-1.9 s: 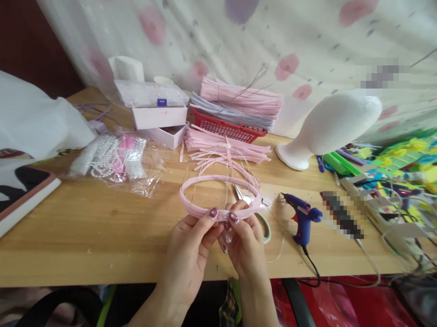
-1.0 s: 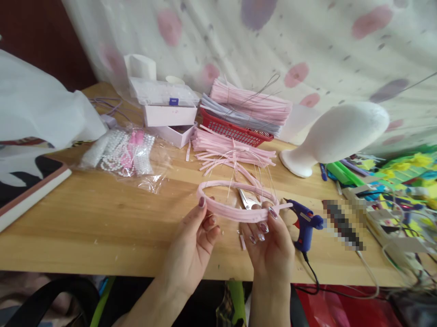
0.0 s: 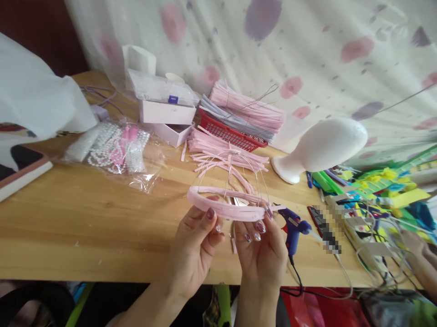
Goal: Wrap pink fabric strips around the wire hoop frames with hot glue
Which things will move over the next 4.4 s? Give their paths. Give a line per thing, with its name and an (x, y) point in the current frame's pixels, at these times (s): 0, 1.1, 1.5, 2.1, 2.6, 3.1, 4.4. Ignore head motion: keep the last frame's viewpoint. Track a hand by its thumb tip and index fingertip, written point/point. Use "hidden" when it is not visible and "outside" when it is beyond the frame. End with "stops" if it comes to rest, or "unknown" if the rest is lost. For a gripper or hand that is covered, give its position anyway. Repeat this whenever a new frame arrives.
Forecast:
pink-wrapped wire hoop frame: (228, 202) (220, 209) (217, 211) (220, 216) (216, 215) (215, 214) (215, 211)
left hand: (221, 213)/(217, 204) (228, 231)/(217, 210) (246, 236)/(229, 214) (242, 240)/(228, 227) (238, 241)/(227, 227) (235, 237)/(227, 226) (232, 234)/(230, 228)
right hand: (265, 211)/(264, 219) (262, 215)/(264, 219) (254, 215)/(251, 218) (253, 222)/(245, 218) (250, 223)/(246, 223) (249, 223)/(242, 222) (248, 221)/(241, 226)

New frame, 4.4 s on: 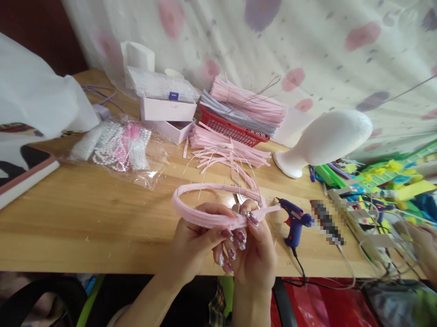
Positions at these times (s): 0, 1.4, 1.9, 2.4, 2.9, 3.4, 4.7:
pink-wrapped wire hoop frame: (218, 204) (202, 203) (206, 196) (206, 192) (197, 182) (196, 178) (212, 191)
white-handled scissors: (238, 201) (238, 201) (238, 201) (238, 201) (246, 216) (249, 222) (239, 234)
left hand: (237, 225)/(234, 221) (176, 213)/(161, 223) (180, 215)/(175, 231) (216, 211)/(212, 221) (207, 206)/(196, 209) (209, 196)/(201, 204) (237, 210)/(229, 213)
right hand: (251, 214)/(245, 219) (233, 214)/(227, 232) (225, 206)/(220, 223) (223, 208)/(216, 227) (255, 227)/(256, 225) (252, 233)/(252, 233) (218, 257)/(236, 232)

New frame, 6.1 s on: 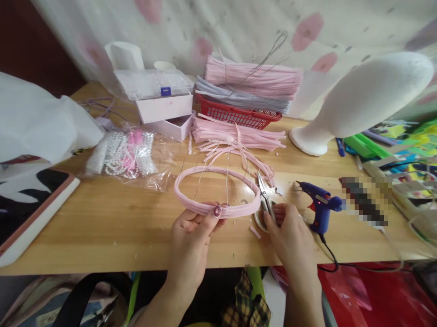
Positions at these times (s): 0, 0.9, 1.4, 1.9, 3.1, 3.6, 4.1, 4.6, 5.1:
pink-wrapped wire hoop frame: (218, 191) (231, 192) (234, 194) (234, 191) (224, 191) (224, 189) (229, 185) (227, 185) (233, 183)
white-handled scissors: (267, 204) (256, 239) (257, 240) (266, 232) (277, 205) stops
blue hot glue gun: (321, 202) (321, 202) (321, 202) (321, 202) (321, 202) (321, 202) (321, 202) (322, 199) (315, 244)
left hand: (220, 206)/(216, 205) (247, 205)/(241, 205) (250, 208)/(244, 207) (245, 202)/(235, 203) (229, 204)/(225, 205) (231, 206)/(228, 206) (229, 198)/(223, 205) (224, 197)/(218, 201) (235, 195)/(228, 192)
right hand: (265, 211)/(270, 211) (245, 253)/(263, 238) (245, 253)/(257, 233) (250, 232)/(263, 239) (242, 220)/(243, 201) (243, 211)/(237, 217) (321, 218)/(326, 217) (308, 199)/(310, 203) (299, 242)/(282, 230)

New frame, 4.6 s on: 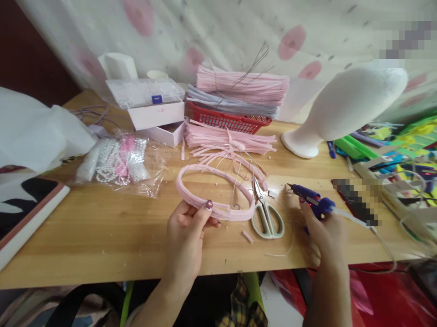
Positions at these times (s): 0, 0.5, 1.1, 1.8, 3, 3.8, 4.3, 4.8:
blue hot glue gun: (313, 202) (302, 247) (281, 225) (275, 222) (310, 256) (302, 253) (302, 253) (308, 257)
left hand: (213, 202)/(208, 207) (224, 200)/(217, 198) (219, 200)/(212, 201) (219, 195)/(213, 196) (235, 206)/(229, 205) (234, 213)/(234, 211) stops
right hand: (299, 202)/(302, 206) (287, 246)/(272, 235) (266, 225)/(250, 220) (267, 220)/(248, 219) (295, 255)/(295, 265) (291, 255)/(282, 257) (286, 255)/(278, 255) (290, 256)/(286, 267)

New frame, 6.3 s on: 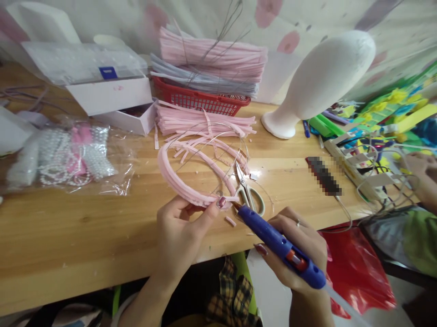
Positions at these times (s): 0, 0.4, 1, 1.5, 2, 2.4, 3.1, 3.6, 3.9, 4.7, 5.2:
pink-wrapped wire hoop frame: (198, 174) (200, 168) (198, 174) (198, 175) (198, 176) (196, 176) (194, 179) (185, 181) (184, 181) (183, 184) (194, 184)
blue hot glue gun: (280, 246) (290, 249) (287, 247) (266, 258) (259, 259) (311, 204) (298, 196) stops
left hand: (219, 200)/(217, 199) (221, 195)/(220, 191) (222, 196)/(217, 195) (219, 191)/(210, 192) (218, 190)/(207, 188) (216, 195)/(198, 190) (204, 193)/(191, 193) (186, 194)/(178, 194) (183, 198)/(173, 200) (171, 198)/(167, 200) (157, 222)/(160, 210)
right hand: (255, 240)/(263, 238) (265, 244)/(270, 240) (261, 248)/(262, 244) (248, 245)/(253, 240) (246, 242)/(251, 244) (297, 199)/(292, 202) (250, 216)/(270, 206) (204, 202)/(208, 201) (199, 203)/(203, 209) (193, 207)/(197, 220) (199, 209)/(203, 215)

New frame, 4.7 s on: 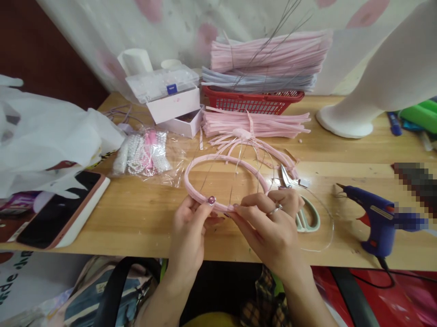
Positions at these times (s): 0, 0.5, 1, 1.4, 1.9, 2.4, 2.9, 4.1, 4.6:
pink-wrapped wire hoop frame: (227, 183) (237, 184) (239, 187) (238, 187) (235, 185) stops
left hand: (217, 194)/(212, 196) (204, 214)/(207, 204) (222, 212)/(223, 215) (221, 210)/(219, 214) (222, 210)/(219, 215) (224, 210)/(226, 213) (224, 214)/(222, 214) (223, 213)/(219, 216) (205, 206)/(219, 210)
right hand: (236, 206)/(240, 220) (242, 209)/(247, 215) (239, 214)/(246, 219) (238, 214)/(244, 219) (237, 212)/(242, 217) (240, 209)/(244, 216) (238, 211)/(242, 216) (237, 210)/(238, 218) (243, 208)/(247, 213)

